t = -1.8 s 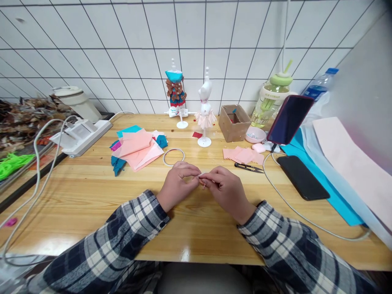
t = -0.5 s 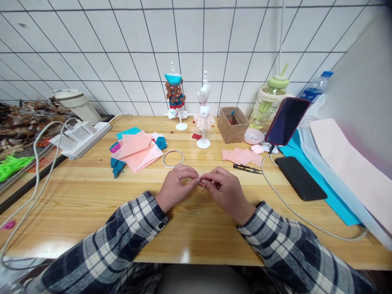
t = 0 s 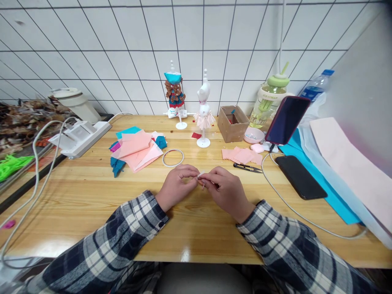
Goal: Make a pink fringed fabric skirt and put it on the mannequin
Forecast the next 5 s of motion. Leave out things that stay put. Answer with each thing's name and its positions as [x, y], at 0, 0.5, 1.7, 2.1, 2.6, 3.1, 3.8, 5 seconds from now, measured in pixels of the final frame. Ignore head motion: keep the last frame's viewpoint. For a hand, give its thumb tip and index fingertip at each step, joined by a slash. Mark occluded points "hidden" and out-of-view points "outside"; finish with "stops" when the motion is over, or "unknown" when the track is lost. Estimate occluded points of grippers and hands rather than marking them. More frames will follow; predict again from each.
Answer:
small white tape backing: [200, 175] [201, 179] [234, 116] [232, 120] hidden hidden hidden hidden
left hand: [198, 177]/[202, 180] [201, 180]/[203, 183] [198, 183]/[203, 186] [198, 180]/[203, 184] [198, 180]/[204, 182] [197, 179]/[202, 181] [199, 180]/[202, 184] [191, 165]/[192, 170]
right hand: [204, 181]/[199, 177] [204, 180]/[202, 181] [237, 118]/[238, 120] [237, 117]/[234, 115] [237, 121]/[232, 120] [239, 125]/[236, 108] [204, 178]/[200, 178] [212, 175]/[223, 144]

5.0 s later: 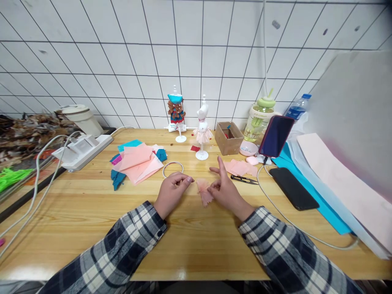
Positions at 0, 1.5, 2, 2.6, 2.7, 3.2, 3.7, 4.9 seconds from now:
pleated pink fabric piece: [204, 192] [201, 200] [197, 198] [203, 203] [204, 202] [205, 197] [198, 203] [204, 193]
left hand: [192, 177]/[193, 182] [202, 191]/[196, 200] [199, 188]/[199, 196] [205, 194]/[203, 202] [205, 194]/[204, 199] [202, 193]/[203, 193] [201, 196]/[202, 199] [203, 183]/[201, 191]
right hand: [211, 187]/[221, 157] [202, 188]/[200, 188] [205, 192]/[197, 188] [201, 193]/[203, 192] [202, 192]/[205, 192] [206, 186]/[205, 183] [202, 195]/[199, 190] [204, 186]/[204, 188]

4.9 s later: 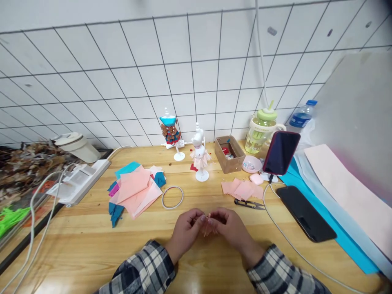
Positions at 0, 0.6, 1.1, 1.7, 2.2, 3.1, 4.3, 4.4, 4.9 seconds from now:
pleated pink fabric piece: [208, 228] [215, 223] [201, 182] [197, 181] [200, 180] [206, 183] [200, 175] [199, 177] [204, 175]
white mannequin with pink skirt: [200, 154] [199, 155] [203, 172] [201, 173] [203, 172] [203, 172] [195, 166] stops
left hand: [207, 217]/[205, 224] [205, 169]/[203, 165] [204, 198]/[208, 203] [202, 200]/[206, 203] [203, 201]/[207, 204] [202, 202]/[205, 206] [197, 195]/[200, 204] [196, 195]/[198, 208] [197, 200]/[199, 209]
right hand: [208, 221]/[208, 220] [216, 217]/[217, 213] [214, 175]/[213, 176] [210, 172]/[210, 172] [210, 170]/[211, 172] [212, 169]/[214, 173] [211, 168]/[208, 166] [207, 170]/[206, 170] [194, 191]/[188, 174]

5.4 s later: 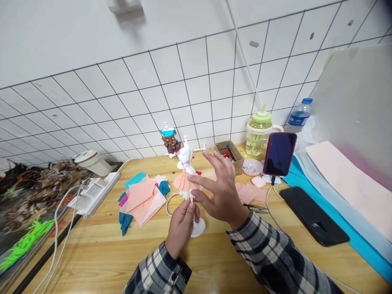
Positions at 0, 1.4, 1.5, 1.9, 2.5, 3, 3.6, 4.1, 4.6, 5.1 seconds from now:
pleated pink fabric piece: [184, 182] [189, 171] [190, 170] stops
white mannequin with pink skirt: [188, 175] [193, 165] [194, 164] stops
pink fringed fabric strip: [250, 193] [250, 193] [244, 191] [243, 190] [187, 230] [179, 212] [188, 210] [182, 198] [188, 203] [191, 198]
left hand: [194, 204]/[199, 215] [198, 178]/[201, 178] [199, 177]/[202, 176] [197, 187]/[196, 180] [201, 227]/[206, 216] [196, 215]/[192, 199] [200, 226]/[202, 203] [196, 218]/[197, 206] [200, 212]/[203, 198] [194, 235]/[196, 236]
right hand: [192, 192]/[189, 181] [258, 197]/[251, 190] [260, 197]/[250, 190] [255, 195]/[251, 194] [205, 211]/[204, 212] [204, 222]/[207, 199] [203, 249]/[199, 245] [204, 245]/[198, 244] [205, 250]/[203, 248] [205, 241]/[202, 241]

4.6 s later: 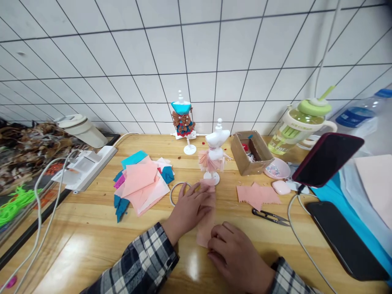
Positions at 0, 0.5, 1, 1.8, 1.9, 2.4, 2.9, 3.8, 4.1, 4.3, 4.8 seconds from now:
pink fringed fabric strip: [207, 214] [206, 206] [207, 204] [209, 205] stops
left hand: [207, 209]/[212, 195] [199, 237]/[202, 238] [207, 242]/[208, 244] [206, 239]/[207, 242] [207, 238]/[209, 239] [208, 236]/[208, 238] [208, 236]/[209, 237] [208, 238]/[210, 239] [208, 237]/[209, 237] [208, 236]/[209, 236] [207, 235]/[209, 234]
right hand: [210, 255]/[209, 253] [212, 246]/[208, 245] [215, 242]/[212, 239] [214, 237]/[213, 238] [214, 237]/[212, 237] [215, 236]/[215, 238] [217, 237]/[215, 238] [218, 234]/[215, 236] [219, 234]/[215, 236] [218, 233]/[216, 236] [218, 233]/[213, 233]

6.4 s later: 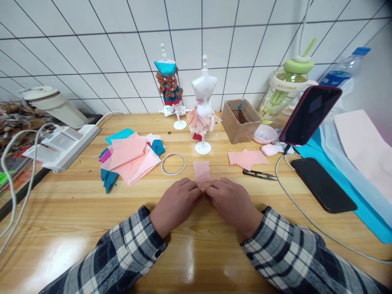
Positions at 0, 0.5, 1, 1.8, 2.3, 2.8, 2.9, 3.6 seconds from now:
pink fringed fabric strip: [202, 176] [204, 177] [203, 179] [204, 180] [203, 183] [203, 186] [202, 185] [203, 191]

